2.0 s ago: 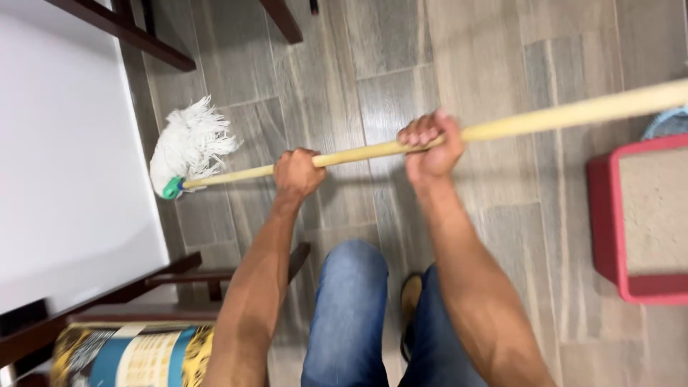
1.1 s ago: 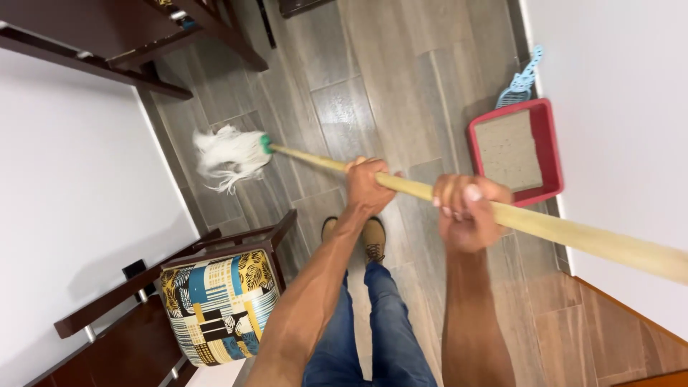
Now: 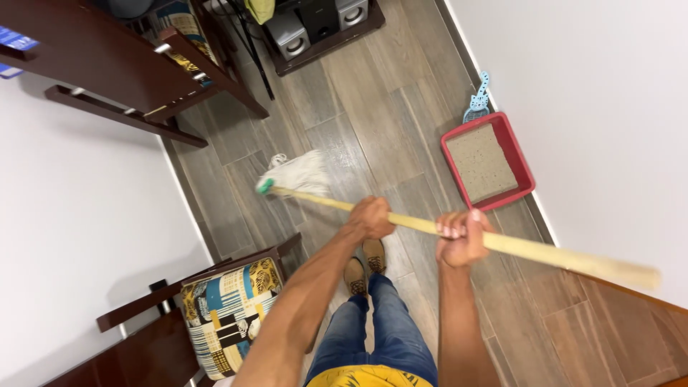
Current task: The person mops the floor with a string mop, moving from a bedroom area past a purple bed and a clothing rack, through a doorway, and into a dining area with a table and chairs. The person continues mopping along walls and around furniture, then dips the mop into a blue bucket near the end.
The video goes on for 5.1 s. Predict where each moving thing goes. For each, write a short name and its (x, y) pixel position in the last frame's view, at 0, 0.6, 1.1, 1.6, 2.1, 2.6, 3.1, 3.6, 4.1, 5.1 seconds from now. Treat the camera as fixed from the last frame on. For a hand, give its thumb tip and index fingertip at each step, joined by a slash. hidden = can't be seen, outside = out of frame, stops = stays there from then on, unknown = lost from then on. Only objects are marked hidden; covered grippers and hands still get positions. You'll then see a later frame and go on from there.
string mop with wooden handle: (335, 204) (304, 219) (409, 232) (478, 260) (395, 255) (401, 282) (509, 331) (455, 349) (393, 376) outside
left hand: (391, 226)/(386, 225) (356, 223)/(349, 218) (460, 250)/(445, 249) (515, 293)/(507, 287) (425, 281)/(426, 273) (429, 294)/(420, 293) (513, 361)/(513, 360) (472, 383)/(470, 375) (408, 380)/(404, 377) outside
right hand: (476, 213)/(464, 235) (363, 234)/(373, 244) (506, 305)/(504, 310) (580, 305)/(568, 323) (462, 285)/(461, 287) (453, 325)/(446, 342) outside outside outside outside

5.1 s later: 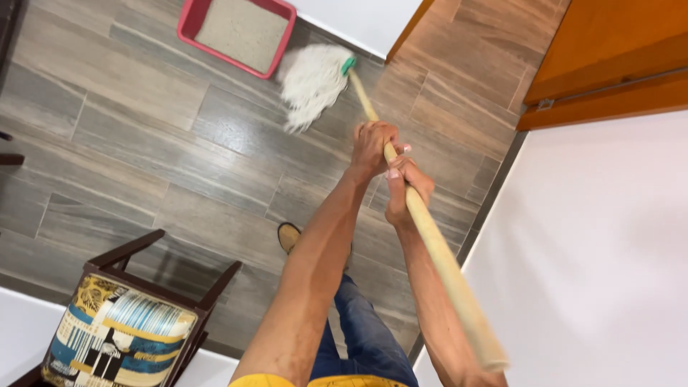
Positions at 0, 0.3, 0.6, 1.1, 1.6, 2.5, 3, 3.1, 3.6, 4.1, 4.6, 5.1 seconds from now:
string mop with wooden handle: (370, 112) (374, 136) (343, 169) (254, 253) (234, 297) (313, 235) (245, 185) (228, 175) (205, 129) (295, 36) (386, 4) (399, 82)
left hand: (412, 146)/(391, 147) (415, 168)/(400, 165) (391, 184)/(381, 192) (305, 242)/(300, 246) (289, 273)/(282, 280) (359, 260)/(358, 251) (296, 208)/(296, 207) (278, 201)/(276, 198) (269, 151)/(268, 149) (358, 75)/(355, 69) (435, 61)/(437, 40) (448, 116)/(441, 109)
right hand: (394, 165)/(393, 188) (424, 183)/(418, 210) (408, 195)/(410, 224) (311, 261)/(317, 279) (278, 301)/(287, 318) (395, 290)/(389, 305) (308, 217)/(305, 237) (283, 204)/(282, 228) (234, 125)/(246, 152) outside/(352, 24) outside/(446, 4) (468, 40)/(463, 72)

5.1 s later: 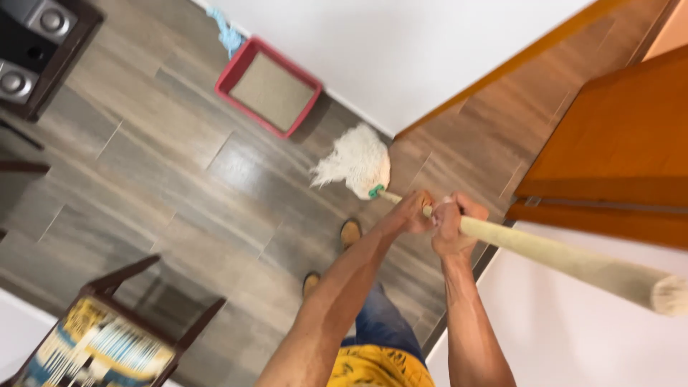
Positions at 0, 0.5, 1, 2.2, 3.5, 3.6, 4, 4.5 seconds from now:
string mop with wooden handle: (394, 199) (330, 237) (278, 278) (482, 360) (383, 380) (357, 372) (306, 367) outside
left hand: (435, 224)/(429, 217) (380, 248)/(370, 255) (326, 286)/(319, 291) (484, 384)/(472, 378) outside outside/(366, 385) (327, 372)/(323, 369) outside
right hand: (448, 199)/(441, 221) (402, 242)/(398, 262) (336, 293)/(333, 312) outside outside outside outside outside

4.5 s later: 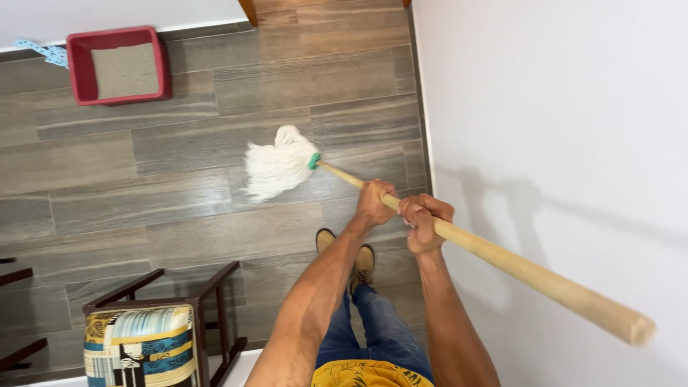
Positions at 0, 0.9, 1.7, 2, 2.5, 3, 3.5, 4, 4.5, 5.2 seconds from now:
string mop with wooden handle: (354, 181) (425, 223) (245, 240) (223, 259) (304, 267) (425, 275) (413, 306) (310, 322) (280, 357) (424, 357)
left hand: (400, 205)/(392, 202) (470, 254)/(464, 255) (296, 246)/(294, 245) (274, 257)/(270, 260) (357, 270)/(345, 272) (465, 289)/(455, 289) (455, 320)/(441, 316) (356, 335)/(355, 329) (325, 346)/(315, 354) (463, 362)/(449, 356)
right hand: (413, 204)/(413, 227) (527, 253)/(523, 273) (290, 247)/(292, 259) (253, 273)/(261, 291) (358, 298)/(364, 317) (488, 322)/(484, 342) (481, 343)/(476, 366) (374, 363)/(374, 372) outside outside

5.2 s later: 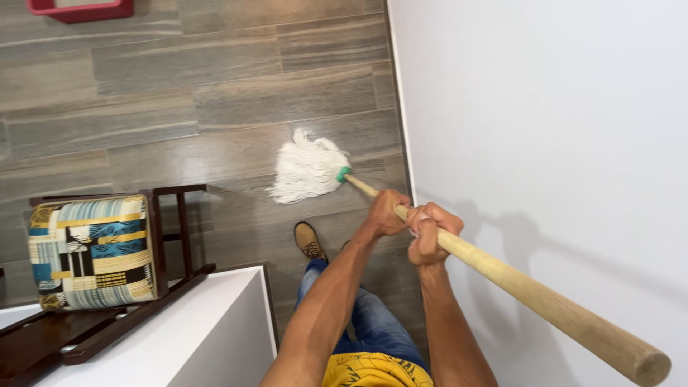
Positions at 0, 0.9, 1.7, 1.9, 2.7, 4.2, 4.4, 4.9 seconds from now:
string mop with wooden handle: (369, 190) (347, 243) (237, 275) (278, 259) (406, 251) (335, 275) (386, 278) (420, 306)
left hand: (415, 219)/(401, 214) (400, 265)/(393, 261) (293, 274)/(284, 275) (334, 261)/(325, 262) (440, 289)/(430, 286) (384, 283)/(374, 285) (431, 290)/(421, 291) (462, 332)/(454, 332)
right hand: (419, 213)/(418, 236) (425, 258)/(426, 278) (279, 281)/(277, 283) (324, 276)/(330, 289) (444, 288)/(444, 311) (392, 318)/(402, 336) (443, 331)/(452, 353) (489, 348)/(489, 369)

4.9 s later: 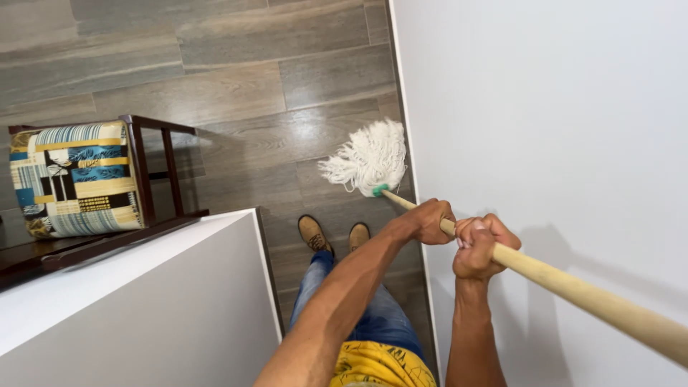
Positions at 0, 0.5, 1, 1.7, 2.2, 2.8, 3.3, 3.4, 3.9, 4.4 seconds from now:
string mop with wooden handle: (406, 204) (304, 190) (227, 198) (309, 137) (367, 144) (309, 177) (196, 177) (198, 176) (261, 163) (256, 187)
left hand: (452, 237)/(443, 238) (353, 219)/(356, 217) (284, 215)/(285, 216) (372, 166)/(354, 161) (422, 180)/(410, 173) (363, 207)/(363, 202) (249, 181)/(241, 188) (255, 181)/(242, 184) (326, 162)/(317, 178) (311, 193)/(309, 195)
right hand: (475, 225)/(474, 248) (378, 215)/(382, 231) (284, 204)/(291, 223) (349, 169)/(356, 179) (425, 163)/(426, 193) (410, 192)/(406, 210) (239, 184)/(249, 201) (245, 178)/(254, 196) (339, 164)/(346, 182) (336, 184)/(337, 195)

